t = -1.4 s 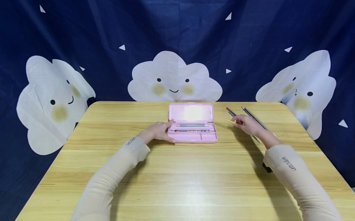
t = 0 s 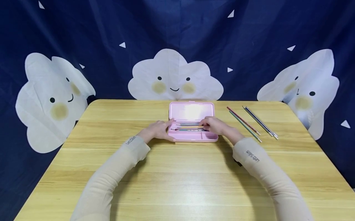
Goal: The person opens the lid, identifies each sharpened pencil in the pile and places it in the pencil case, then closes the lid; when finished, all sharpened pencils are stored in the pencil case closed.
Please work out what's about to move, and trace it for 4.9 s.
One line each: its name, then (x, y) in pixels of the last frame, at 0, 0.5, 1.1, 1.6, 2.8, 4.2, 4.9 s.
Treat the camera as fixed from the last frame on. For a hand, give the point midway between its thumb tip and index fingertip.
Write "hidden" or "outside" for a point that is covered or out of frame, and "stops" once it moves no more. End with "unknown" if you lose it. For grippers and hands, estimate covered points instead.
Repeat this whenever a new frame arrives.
dark blue pencil: (258, 122) (258, 122) (258, 122) (258, 122) (258, 122) (253, 122) (245, 116)
right hand: (201, 127) (200, 128) (204, 126) (214, 124) (254, 122) (259, 127) (250, 121)

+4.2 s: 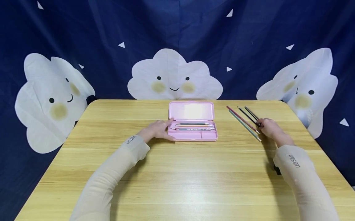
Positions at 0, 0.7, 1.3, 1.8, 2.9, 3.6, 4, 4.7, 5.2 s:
dark blue pencil: (252, 120) (244, 115) (220, 118) (205, 123) (193, 127) stops
right hand: (259, 126) (250, 120) (232, 121) (215, 124) (202, 126) (210, 124) (221, 123) (245, 122) (261, 123)

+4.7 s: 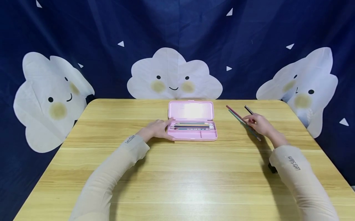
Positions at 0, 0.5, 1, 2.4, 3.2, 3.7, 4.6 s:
yellow pencil: (251, 113) (251, 113) (260, 121) (236, 114) (204, 122) (194, 123) (193, 123)
right hand: (245, 121) (261, 122) (264, 125) (244, 120) (216, 123) (204, 124) (201, 122)

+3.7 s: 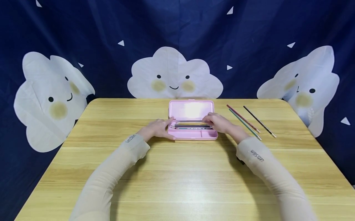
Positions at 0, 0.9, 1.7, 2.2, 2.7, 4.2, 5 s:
pink pencil case: (192, 120) (192, 120) (192, 120) (192, 120) (192, 120) (192, 129) (192, 129)
right hand: (204, 123) (202, 121) (211, 123) (212, 120) (214, 112) (216, 122) (213, 128)

